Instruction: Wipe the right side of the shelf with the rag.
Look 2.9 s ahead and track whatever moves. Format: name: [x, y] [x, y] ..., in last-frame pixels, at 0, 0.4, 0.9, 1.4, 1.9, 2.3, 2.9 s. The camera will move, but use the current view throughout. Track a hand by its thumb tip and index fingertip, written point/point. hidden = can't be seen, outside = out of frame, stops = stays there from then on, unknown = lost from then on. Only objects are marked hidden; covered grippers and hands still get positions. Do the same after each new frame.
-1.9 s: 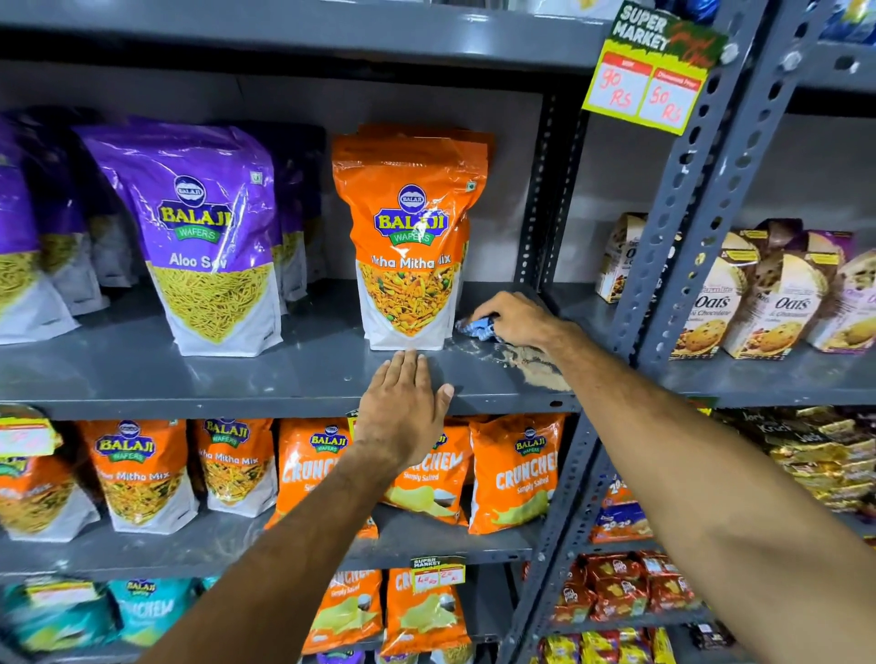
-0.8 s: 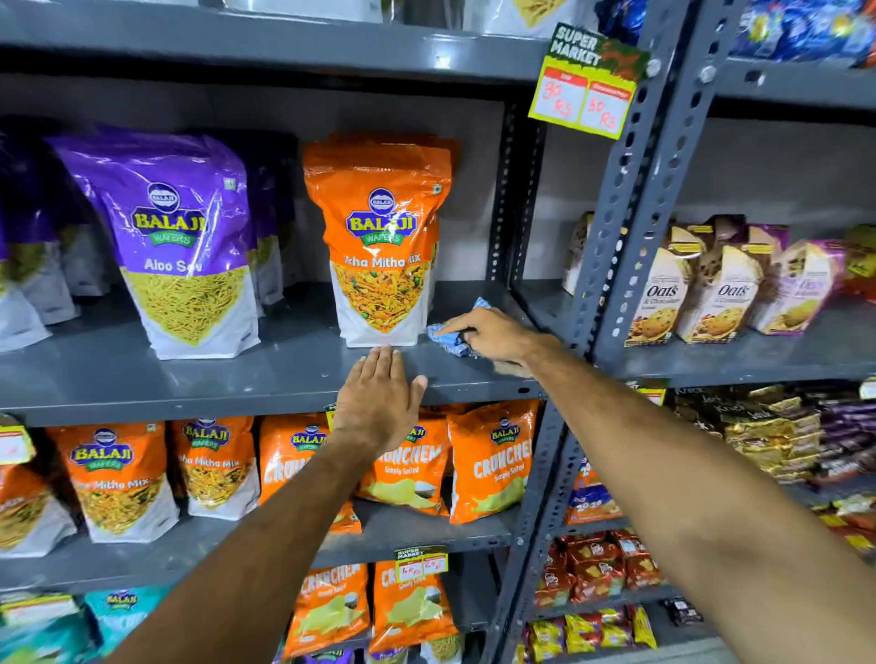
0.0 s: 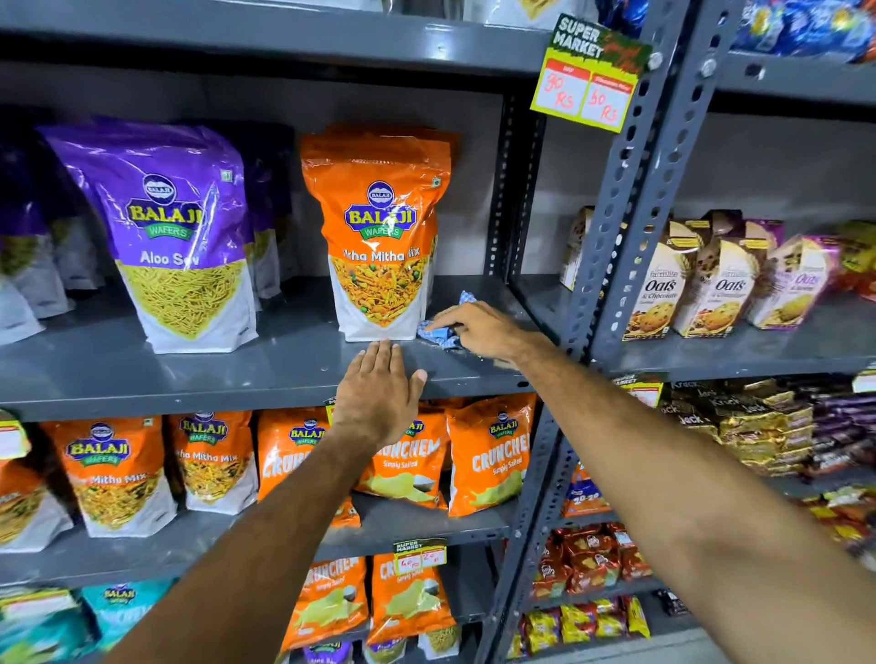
blue checkered rag: [445, 330] [493, 289] [480, 294] [478, 325] [478, 356] [476, 360] [448, 330]
right hand: [469, 330]/[431, 328] [504, 301]/[482, 288] [483, 302]/[485, 299] [491, 333]/[466, 321] [491, 364]/[468, 344] [488, 372]/[463, 350] [466, 337]/[438, 324]

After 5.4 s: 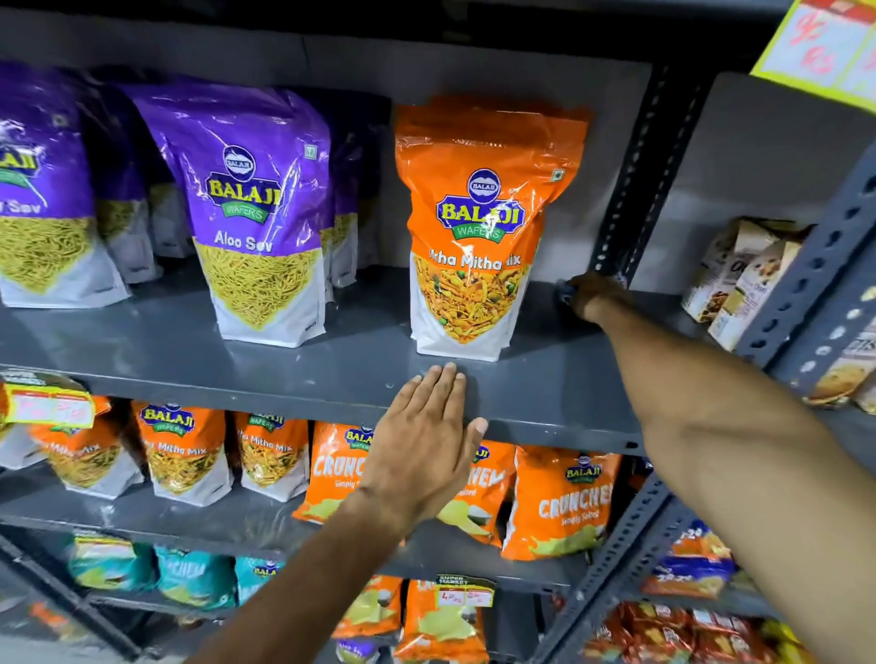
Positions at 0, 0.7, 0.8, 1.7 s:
blue checkered rag: [569, 290] [561, 387] [555, 402] [459, 514]
left hand: [480, 418]/[459, 369] [471, 430]/[457, 378] [470, 429]/[455, 378] [306, 538]/[306, 467]
right hand: [568, 289]/[572, 290] [560, 408]/[551, 377] [553, 429]/[542, 395] [465, 553]/[460, 495]

